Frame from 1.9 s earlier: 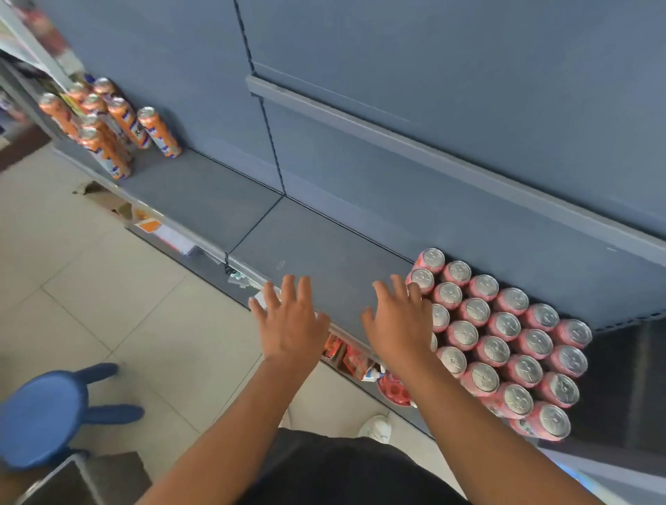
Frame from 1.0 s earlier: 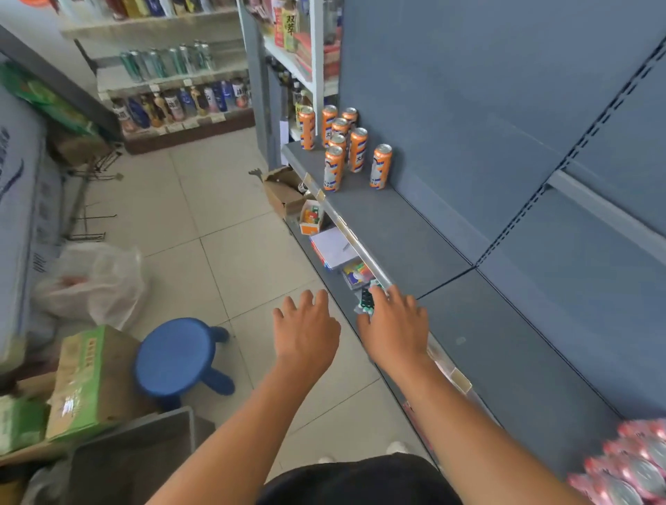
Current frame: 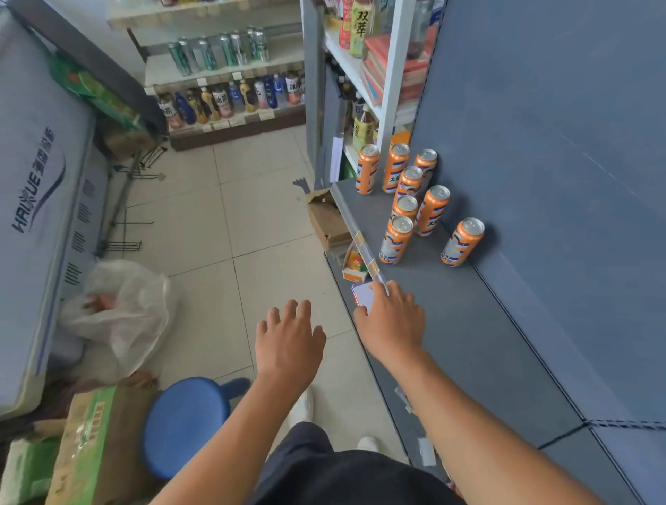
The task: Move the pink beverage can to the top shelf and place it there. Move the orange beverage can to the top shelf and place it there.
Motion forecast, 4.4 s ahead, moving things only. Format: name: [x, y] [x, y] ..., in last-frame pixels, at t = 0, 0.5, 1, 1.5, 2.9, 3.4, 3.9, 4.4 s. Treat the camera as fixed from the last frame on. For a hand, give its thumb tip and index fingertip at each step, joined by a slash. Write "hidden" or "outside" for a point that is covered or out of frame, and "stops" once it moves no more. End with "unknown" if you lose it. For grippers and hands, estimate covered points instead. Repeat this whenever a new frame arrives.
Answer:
orange beverage can: [395, 239] [395, 239] [395, 239] [395, 239] [411, 190] [422, 204] [443, 252] [451, 461]
orange beverage can: [404, 209] [404, 209] [404, 209] [404, 209] [394, 148] [405, 148] [428, 189] [448, 354]
left hand: [318, 320]/[307, 301] [321, 216]/[322, 205] [370, 197]/[373, 188] [389, 204]/[400, 190] [409, 119]/[414, 143] [424, 127]/[425, 150] [433, 190]/[451, 186] [446, 376]/[476, 383]
right hand: [367, 303]/[373, 286] [357, 222]/[366, 212] [385, 218]/[404, 208] [382, 228]/[410, 242] [441, 167]/[408, 171] [438, 181]/[425, 189] [449, 220]/[449, 236] [471, 429]/[478, 448]

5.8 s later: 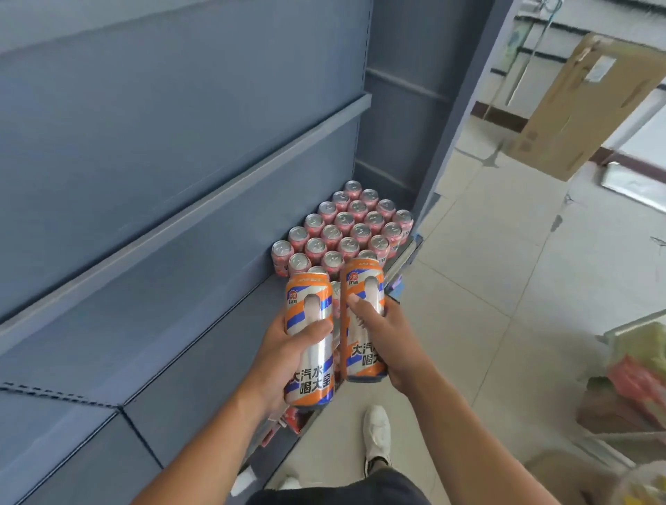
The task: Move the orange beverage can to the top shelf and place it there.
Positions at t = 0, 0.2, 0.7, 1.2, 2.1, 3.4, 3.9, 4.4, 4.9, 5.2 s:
orange beverage can: [363, 319] [366, 293] [324, 264] [298, 251] [267, 262] [264, 269] [264, 269] [264, 269] [264, 269] hidden
orange beverage can: [309, 338] [322, 315] [286, 294] [264, 274] [246, 278] [247, 289] stops
left hand: [339, 328]/[330, 309] [350, 296]/[334, 283] [309, 280]/[286, 265] [284, 266]/[253, 248] [264, 275]/[237, 263] [259, 288]/[240, 282] [269, 291]/[240, 290] [210, 393]/[179, 415] outside outside
right hand: [348, 298]/[351, 298] [354, 272]/[356, 269] [310, 256]/[315, 241] [287, 256]/[286, 238] [267, 269]/[259, 247] [287, 259]/[279, 247] [279, 261]/[261, 251] [220, 354]/[206, 349] outside outside

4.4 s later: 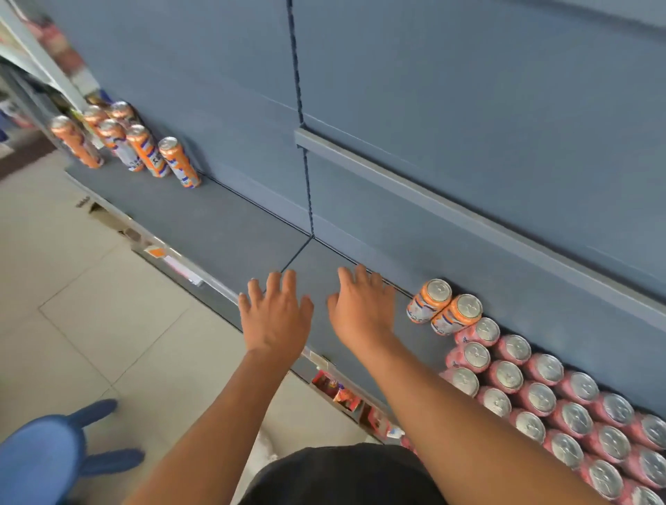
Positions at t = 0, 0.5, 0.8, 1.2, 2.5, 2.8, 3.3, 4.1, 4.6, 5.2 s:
orange beverage can: [76, 142] [76, 142] [76, 142] [76, 142] [76, 142] [76, 142] [76, 142] [54, 131] [25, 92] outside
orange beverage can: [121, 145] [121, 145] [121, 145] [121, 145] [121, 145] [121, 145] [121, 145] [104, 141] [55, 121] [33, 114]
left hand: [305, 294]/[290, 276] [60, 301]/[50, 288] outside outside outside [20, 119]/[22, 109] [56, 139]/[65, 128] [55, 135]/[55, 126] [11, 79]/[39, 88] outside/[0, 54]
right hand: [338, 293]/[343, 280] [99, 285]/[113, 267] [30, 270]/[44, 255] [10, 204]/[21, 202] [21, 126]/[38, 117] [57, 117]/[83, 101] [87, 131]/[121, 125] [86, 135]/[106, 136] [40, 103]/[62, 120] [34, 82]/[36, 105]

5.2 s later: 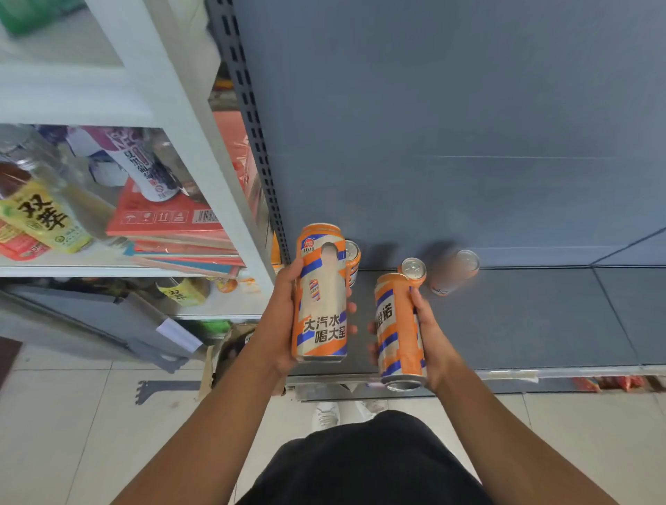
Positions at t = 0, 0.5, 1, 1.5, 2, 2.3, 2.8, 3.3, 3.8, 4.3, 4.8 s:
orange beverage can: [321, 293] [358, 296] [513, 314] outside outside outside outside outside outside outside outside
orange beverage can: [400, 331] [440, 324] [560, 347] outside outside outside outside outside outside outside outside
left hand: [308, 262]/[346, 278] [352, 261]/[389, 286] [556, 294]/[539, 315] outside outside outside outside outside outside outside outside
right hand: [407, 287]/[371, 317] [456, 290]/[427, 308] [558, 330]/[560, 329] outside outside outside outside outside outside outside outside

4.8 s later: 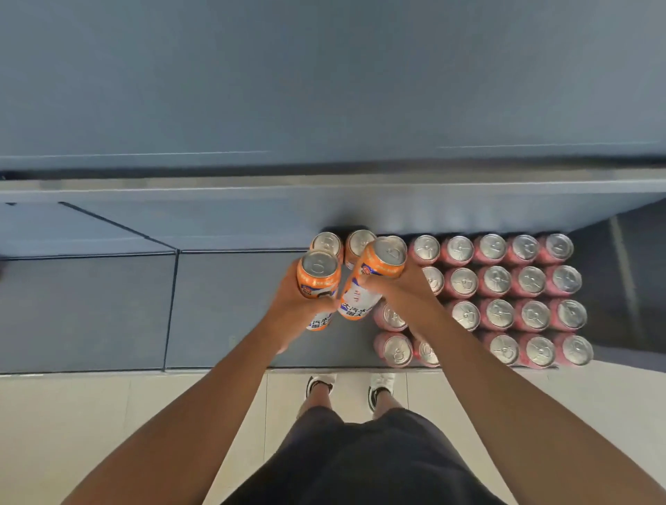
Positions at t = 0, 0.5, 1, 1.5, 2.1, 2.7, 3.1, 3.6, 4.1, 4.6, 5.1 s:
orange beverage can: [317, 286] [328, 284] stops
left hand: [336, 308]/[325, 269] [349, 306]/[325, 271] [344, 304]/[328, 272] [348, 299]/[325, 276] [355, 300]/[332, 274] [270, 363]/[247, 342] [110, 488]/[85, 472] outside outside outside outside
right hand: [359, 281]/[361, 264] [355, 295]/[369, 260] [355, 296]/[368, 263] [356, 300]/[372, 264] [380, 289]/[386, 259] [327, 334]/[326, 316] [169, 448]/[170, 416] outside outside outside outside

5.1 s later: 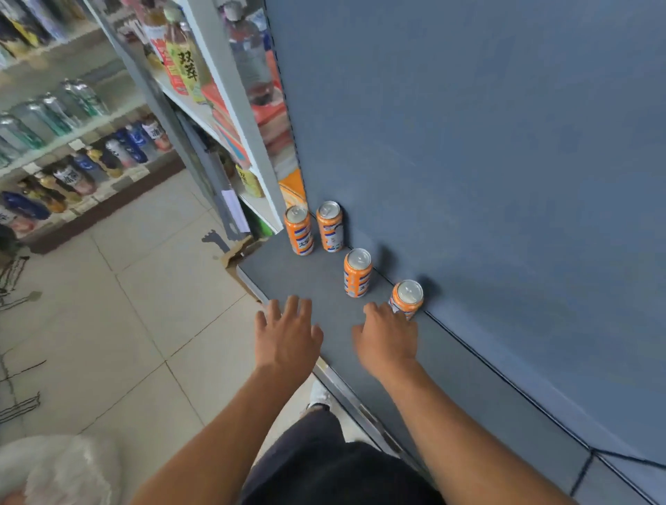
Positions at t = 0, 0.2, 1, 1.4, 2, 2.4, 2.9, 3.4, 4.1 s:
orange beverage can: [357, 272] [357, 272] [357, 272] [364, 264] [336, 278] [351, 236] [368, 249] [404, 263] outside
orange beverage can: [406, 298] [406, 298] [406, 298] [408, 297] [392, 312] [409, 298] [419, 289] [458, 321] outside
left hand: [317, 320]/[307, 301] [337, 289]/[329, 272] [350, 291]/[349, 260] [363, 290]/[367, 269] [342, 246]/[357, 276] [356, 210]/[374, 238] [383, 257]/[386, 234] [421, 276]/[428, 251] outside
right hand: [363, 320]/[369, 313] [384, 301]/[388, 300] [386, 312]/[415, 315] [380, 298]/[403, 299] [380, 311]/[387, 309] [412, 288]/[403, 290] [408, 270]/[421, 281] [452, 302]/[464, 307] outside

